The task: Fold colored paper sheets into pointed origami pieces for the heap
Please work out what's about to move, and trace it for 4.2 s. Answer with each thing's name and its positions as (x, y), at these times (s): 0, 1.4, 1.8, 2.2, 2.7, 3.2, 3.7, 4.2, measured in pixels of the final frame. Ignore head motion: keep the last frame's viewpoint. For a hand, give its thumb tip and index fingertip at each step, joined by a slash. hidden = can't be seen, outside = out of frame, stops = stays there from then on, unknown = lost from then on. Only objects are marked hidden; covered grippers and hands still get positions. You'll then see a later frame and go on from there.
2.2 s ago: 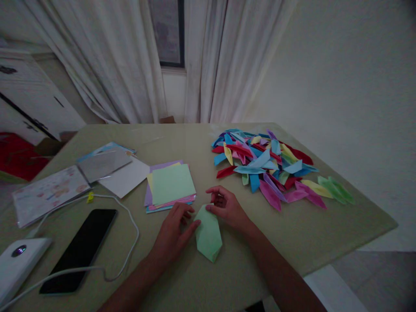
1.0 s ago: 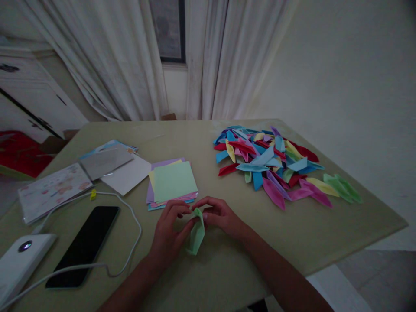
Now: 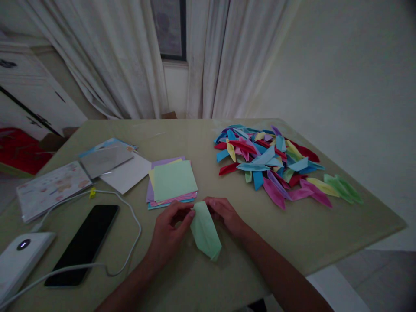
light green folded origami paper: (205, 231) (199, 230) (199, 231) (199, 229) (200, 230) (197, 231) (197, 235) (199, 236)
right hand: (208, 201)/(201, 213) (199, 212)/(198, 208) (198, 213)/(202, 206) (198, 211)/(200, 203) (201, 211)/(194, 211) (203, 215)/(191, 209) (198, 212)/(200, 211) (197, 213)/(201, 211)

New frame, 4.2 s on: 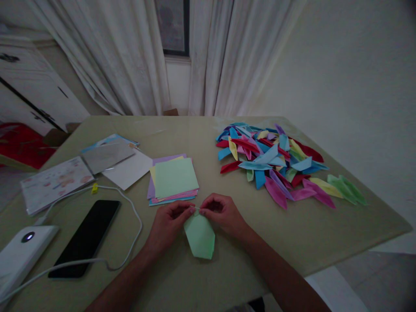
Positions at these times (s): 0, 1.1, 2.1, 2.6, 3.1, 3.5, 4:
light green folded origami paper: (200, 234) (197, 236) (197, 204) (199, 196) (200, 194) (198, 195) (195, 202)
left hand: (197, 208)/(196, 207) (198, 211)/(196, 213) (200, 216)/(195, 197) (195, 209)/(187, 193) (191, 206)/(186, 189) (193, 207)/(188, 197) (188, 211)/(188, 197)
right hand: (198, 211)/(201, 208) (198, 216)/(205, 220) (211, 194)/(214, 207) (213, 191)/(213, 199) (213, 190)/(216, 200) (212, 191)/(213, 200) (206, 201)/(212, 183)

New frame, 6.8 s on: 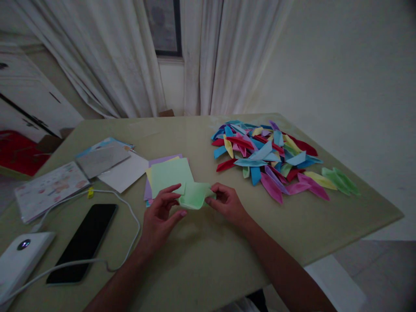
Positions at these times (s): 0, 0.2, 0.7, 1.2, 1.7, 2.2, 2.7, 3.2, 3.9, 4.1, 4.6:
light green folded origami paper: (194, 196) (194, 196) (194, 202) (202, 226) (198, 230) (198, 232) (202, 232) (199, 228) (206, 234) (205, 232) (194, 198)
left hand: (185, 210)/(180, 197) (185, 208)/(181, 198) (179, 200)/(178, 195) (192, 210)/(194, 208) (191, 210)/(193, 209) (192, 211)/(194, 212) (193, 212)/(195, 212) (191, 210)/(192, 207) (196, 214)/(197, 215) (195, 210)/(193, 211) (186, 205)/(183, 189)
right hand: (205, 200)/(211, 196) (205, 201)/(209, 197) (201, 205)/(206, 205) (197, 212)/(199, 207) (198, 208)/(200, 207) (196, 210)/(198, 208) (198, 207)/(199, 207) (199, 204)/(201, 203) (197, 207)/(199, 205) (196, 209)/(198, 202) (203, 200)/(201, 191)

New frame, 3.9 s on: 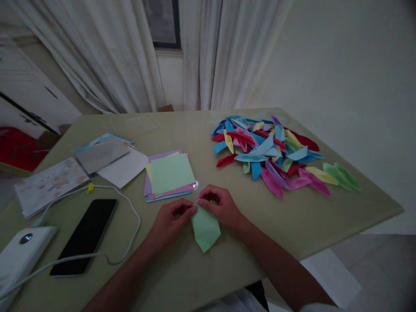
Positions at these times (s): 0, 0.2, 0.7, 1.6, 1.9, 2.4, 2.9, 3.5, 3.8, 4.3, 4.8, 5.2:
light green folded origami paper: (205, 228) (205, 226) (194, 193) (190, 204) (190, 226) (193, 234) (206, 231) (208, 231) (207, 225) (208, 222) (204, 226) (206, 229)
left hand: (196, 209)/(197, 210) (194, 205)/(193, 206) (185, 200)/(182, 184) (181, 200)/(181, 193) (189, 203)/(188, 199) (194, 215)/(193, 220) (193, 219)/(192, 211) (197, 220)/(195, 217) (196, 215)/(186, 209) (194, 210)/(194, 205) (191, 203)/(193, 203) (193, 204)/(194, 204)
right hand: (196, 202)/(198, 200) (196, 203)/(197, 197) (203, 195)/(201, 186) (205, 198)/(209, 197) (205, 208)/(207, 213) (202, 209)/(205, 214) (202, 210)/(203, 213) (200, 215)/(203, 214) (198, 214)/(201, 212) (200, 206)/(200, 196) (195, 207)/(200, 205) (196, 208)/(199, 204)

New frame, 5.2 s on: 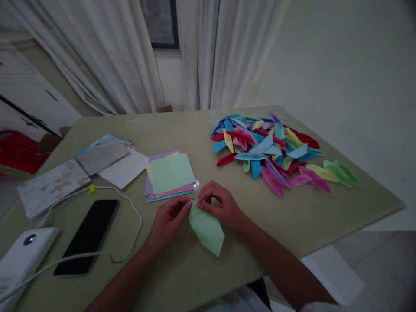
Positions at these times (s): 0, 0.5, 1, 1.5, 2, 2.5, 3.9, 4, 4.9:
light green folded origami paper: (207, 228) (208, 227) (208, 228) (209, 226) (203, 215) (195, 191) (198, 184) (198, 186) (196, 190)
left hand: (194, 203)/(195, 204) (193, 203)/(196, 203) (194, 203)/(198, 203) (196, 206)/(199, 203) (191, 201)/(190, 201) (187, 197)/(183, 191) (186, 199)/(182, 195) (188, 201)/(183, 196) (181, 193)/(173, 185)
right hand: (197, 207)/(199, 203) (195, 206)/(198, 203) (196, 206)/(198, 204) (196, 204)/(199, 197) (199, 202)/(199, 200) (205, 188)/(208, 189) (204, 188)/(208, 185) (202, 189)/(207, 186) (201, 193)/(208, 197)

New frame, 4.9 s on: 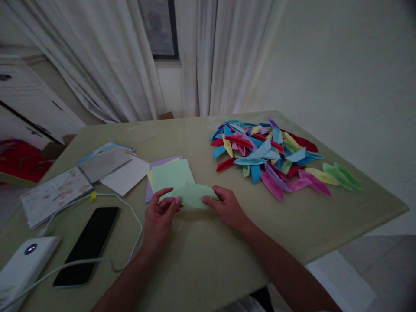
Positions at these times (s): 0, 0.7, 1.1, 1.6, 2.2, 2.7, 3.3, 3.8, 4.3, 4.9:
left hand: (181, 198)/(173, 191) (183, 198)/(179, 197) (189, 203)/(182, 198) (187, 201)/(176, 195) (186, 204)/(184, 198) (182, 200)/(184, 204) (183, 206)/(180, 201) (179, 202)/(182, 204) (182, 202)/(182, 198) (182, 203)/(184, 204)
right hand: (201, 198)/(208, 202) (207, 189)/(210, 194) (206, 192)/(207, 193) (206, 193)/(210, 187) (206, 194)/(211, 189) (206, 197)/(205, 199) (210, 190)/(207, 193) (210, 189)/(207, 195) (209, 191)/(206, 199) (204, 199)/(205, 191)

